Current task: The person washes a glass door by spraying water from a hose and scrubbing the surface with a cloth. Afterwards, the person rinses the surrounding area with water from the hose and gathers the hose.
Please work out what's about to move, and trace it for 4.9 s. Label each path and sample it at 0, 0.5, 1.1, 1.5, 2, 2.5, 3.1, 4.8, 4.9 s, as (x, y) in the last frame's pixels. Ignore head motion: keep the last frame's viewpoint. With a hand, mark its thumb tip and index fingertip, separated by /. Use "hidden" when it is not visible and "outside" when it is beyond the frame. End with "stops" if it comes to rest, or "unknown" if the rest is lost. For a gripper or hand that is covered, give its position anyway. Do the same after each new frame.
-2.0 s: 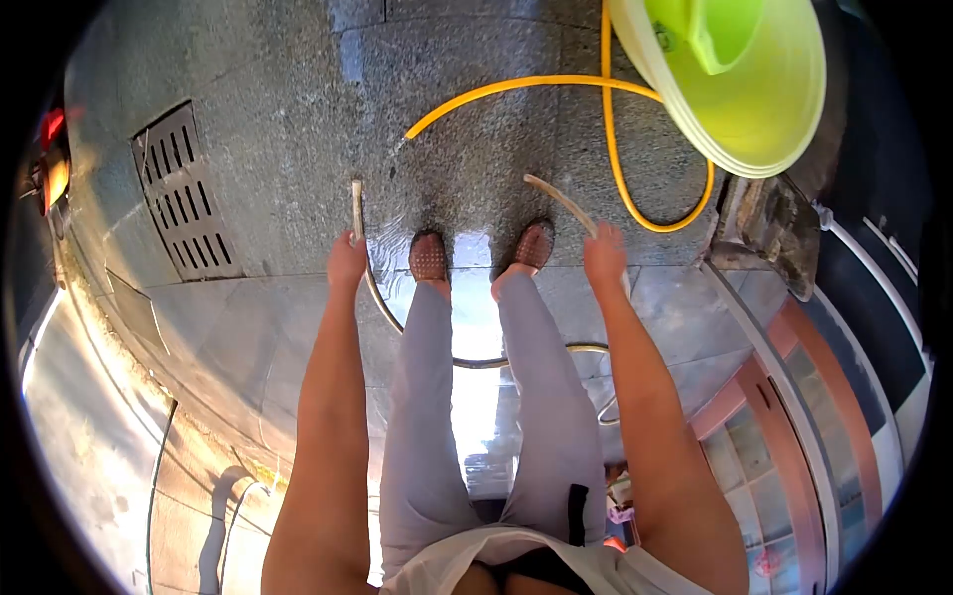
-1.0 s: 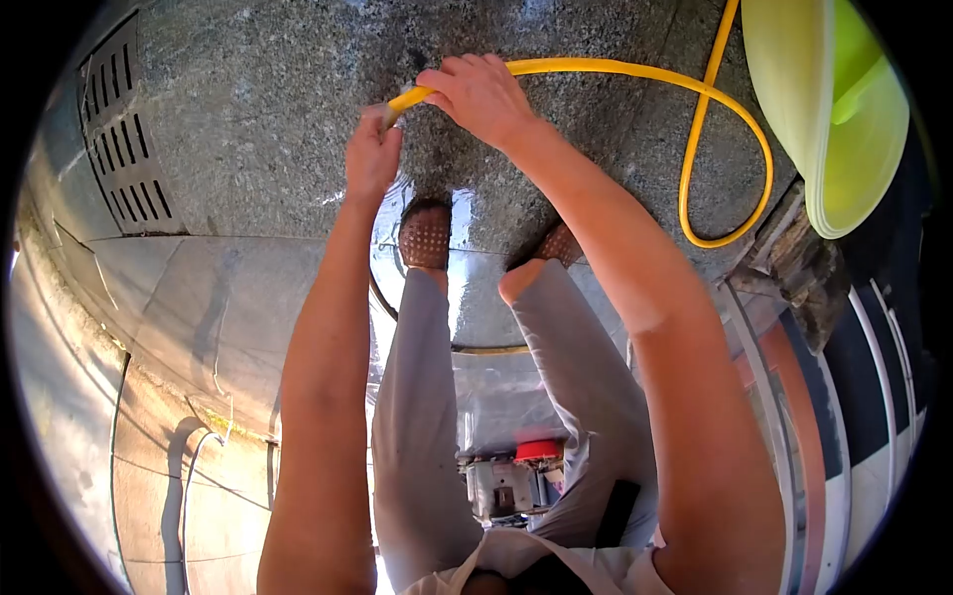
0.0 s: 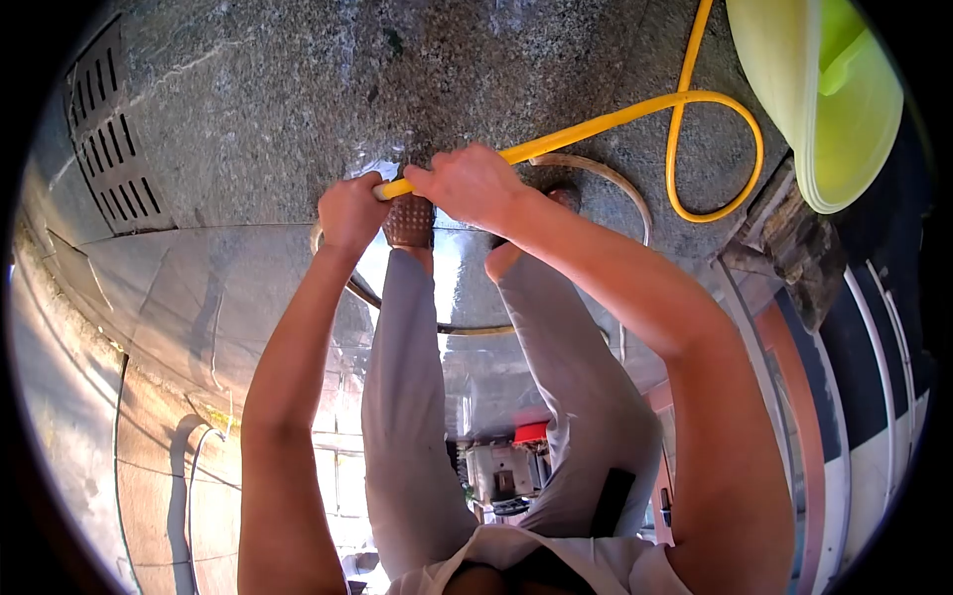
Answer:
beige translucent hose: (476, 330) (495, 356) (496, 342) (660, 229) (689, 444) (681, 543) (673, 550) hidden (785, 446)
yellow hose: (677, 98) (693, 150) (562, 49) (681, 163) stops
left hand: (389, 191)/(378, 192) (413, 228)/(395, 234) (434, 115)/(405, 115) (443, 150)/(429, 113) (479, 409)/(469, 375) (652, 542)/(671, 515) (728, 490)/(735, 476) unknown
right hand: (436, 192)/(428, 181) (422, 247)/(438, 257) (562, 169)/(561, 160) (593, 172)/(596, 165) (686, 422)/(694, 405) (676, 548)/(678, 544) (679, 547)/(681, 542) unknown

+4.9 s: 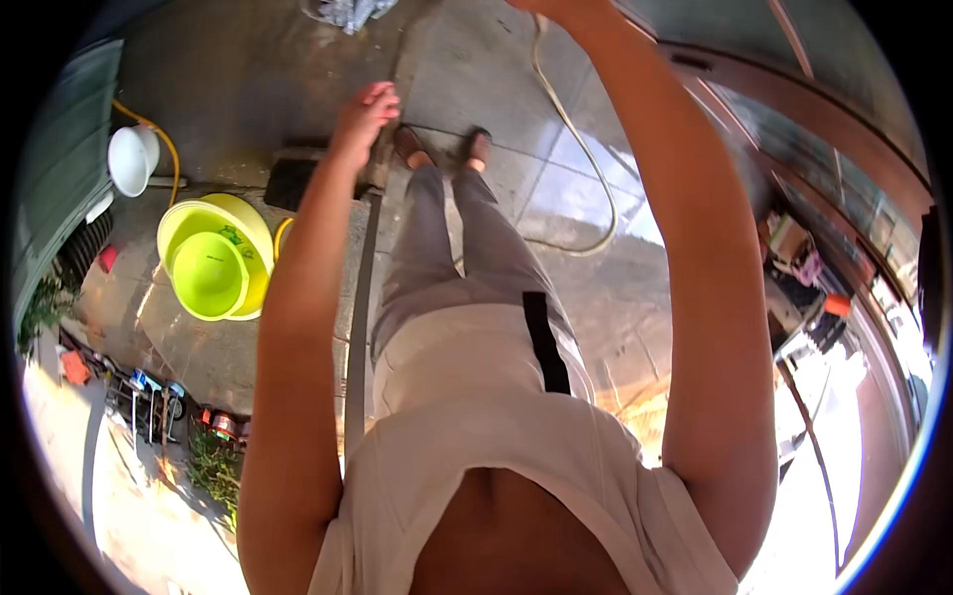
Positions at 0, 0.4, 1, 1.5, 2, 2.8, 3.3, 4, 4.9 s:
beige translucent hose: (584, 149) (393, 54) (374, 10) (393, 12) (384, 41) (383, 49) (629, 203) (823, 353) (895, 292)
grey cloth: (350, 12) (350, 12) (350, 12) (362, 4) (362, 27) (341, 28) (394, 48) (890, 113) hidden
left hand: (391, 91)/(394, 88) (352, 62)/(358, 64) (343, 38)/(332, 39) (375, 16)/(355, 6) (346, 31)/(351, 27) (312, 24)/(334, 21) (371, 48)/(379, 20) unknown
right hand: outside (416, 72)/(428, 62) (375, 24)/(383, 17) (394, 22)/(396, 24) (383, 50)/(389, 46) (406, 71)/(406, 40) (497, 182)/(508, 129) (904, 313)/(922, 304) unknown

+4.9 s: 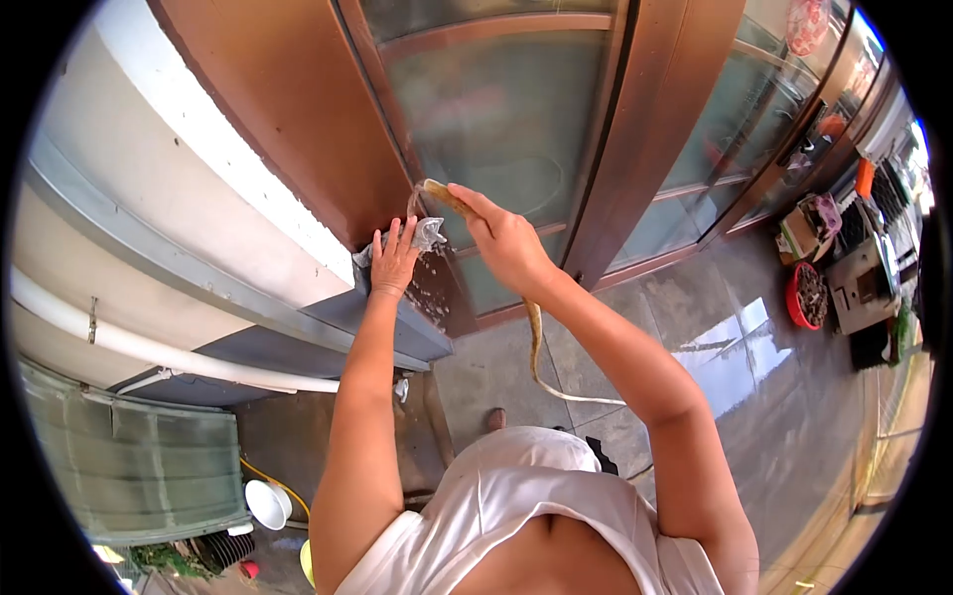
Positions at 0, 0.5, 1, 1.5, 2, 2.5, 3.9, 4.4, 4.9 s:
beige translucent hose: (535, 335) (587, 319) (637, 350) (631, 324) (694, 378) (660, 366) (535, 322) (511, 307) (501, 238)
grey cloth: (410, 238) (440, 51) (513, 172) (551, 163) (461, 89) (435, 233) (270, 77) (365, 169) (437, 237)
left hand: (414, 249)/(416, 233) (476, 67)/(470, 30) (528, 186)/(540, 177) (566, 190)/(578, 180) (469, 107)/(490, 92) (452, 254)/(454, 249) (304, 84)/(256, 70) (387, 182)/(363, 154) (437, 250)/(443, 236)
right hand: (474, 215)/(461, 191) (561, 198)/(555, 174) (639, 242)/(632, 220) (641, 200)/(639, 180) (562, 227)/(554, 203) (530, 268)/(522, 248) (446, 188)/(432, 166) (380, 115)/(366, 97) (518, 251)/(513, 234)

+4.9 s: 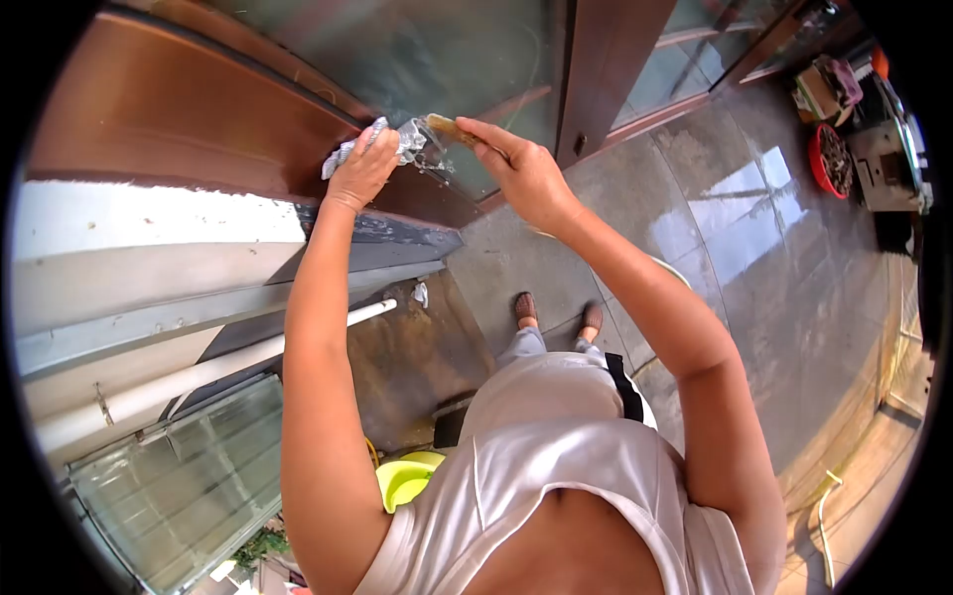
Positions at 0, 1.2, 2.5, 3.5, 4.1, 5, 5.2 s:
beige translucent hose: (454, 131) (744, 272) (774, 180) (807, 164) (815, 127) (854, 143) (868, 141)
grey cloth: (387, 144) (538, 58) hidden hidden outside outside hidden
left hand: (393, 159)/(394, 140) (540, 74)/(548, 61) unknown
right hand: (481, 145)/(470, 121) (666, 155)/(666, 129) (796, 4)/outside (797, 40)/(788, 23) (819, 18)/(813, 5) (839, 26)/(833, 12) unknown

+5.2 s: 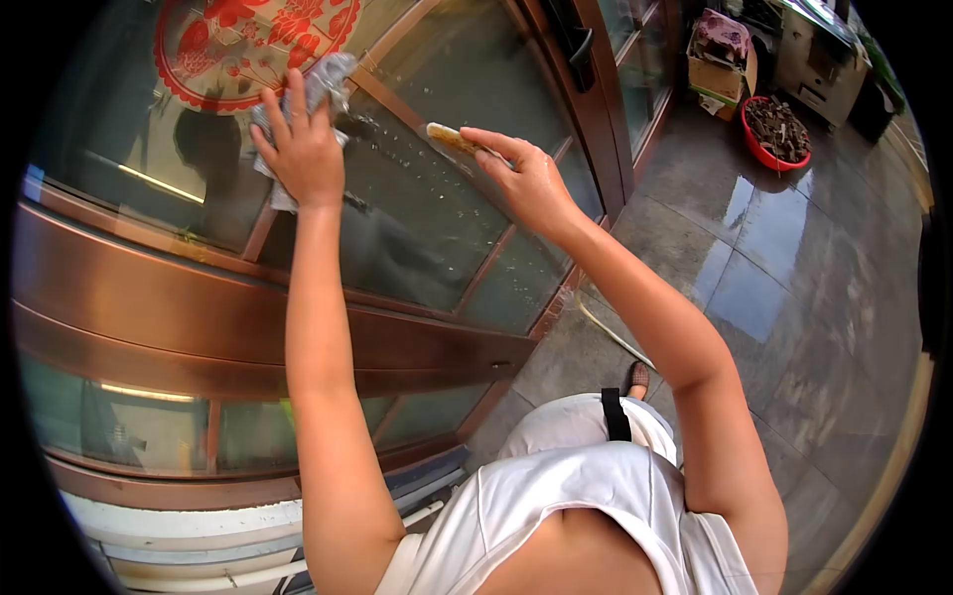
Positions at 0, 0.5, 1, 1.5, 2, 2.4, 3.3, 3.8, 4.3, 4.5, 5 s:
beige translucent hose: (603, 329) (626, 287) (661, 258) (662, 246) (622, 213) (630, 228) (601, 229) (558, 265) (568, 307) (572, 321) (562, 342)
grey cloth: (310, 112) (465, 204) (424, 11) (490, 211) (480, 53) (532, 201) (469, 281) (435, 276) (497, 321) (510, 324) (489, 331)
left hand: (322, 116)/(325, 96) (487, 211)/(486, 196) (437, 17)/(438, 5) (507, 217)/(508, 205) (519, 47)/(515, 31) (543, 211)/(547, 196) (484, 287)/(487, 270) (443, 282)/(440, 269) (505, 324)/(509, 308) (521, 327)/(524, 312) (508, 327)/(504, 322)
right hand: (480, 153)/(468, 132) (535, 165)/(524, 147) (566, 95)/(555, 79) (573, 141)/(562, 127) (543, 57)/(535, 46) (594, 151)/(590, 139) (551, 262)/(538, 246) (522, 291)/(505, 276) (524, 343)/(510, 335) (525, 343)/(513, 334) (521, 350)/(509, 339)

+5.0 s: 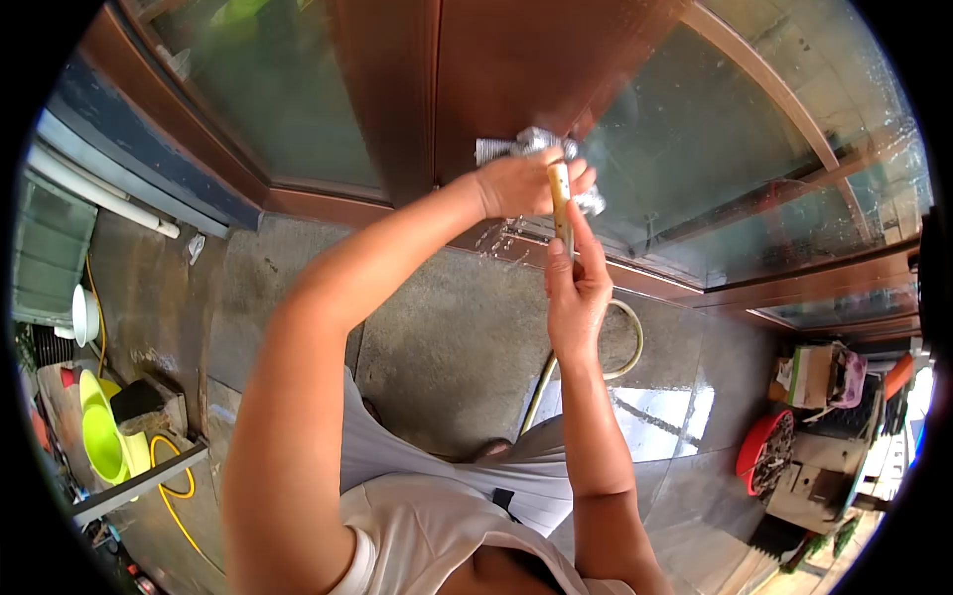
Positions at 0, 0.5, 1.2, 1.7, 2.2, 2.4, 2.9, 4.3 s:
beige translucent hose: (633, 357) (611, 328) (541, 326) (428, 413) (470, 297) (461, 287) (457, 291) (452, 282)
grey cloth: (536, 153) (473, 209) (389, 188) (233, 66) (324, 187) (259, 164) (327, 198) (287, 205)
left hand: (561, 195)/(574, 180) (479, 226)/(480, 220) (382, 173)/(365, 175) (273, 45)/(225, 52) (308, 174)/(308, 180) (263, 154)/(255, 159) (327, 183)/(316, 192) (275, 200)/(281, 190)
right hand: (550, 250)/(570, 208) (520, 256)/(527, 212) (409, 240)/(410, 190) (334, 168)/(328, 118) (348, 236)/(340, 199) (342, 236)/(332, 201) (350, 263)/(340, 231) (389, 293)/(383, 267)

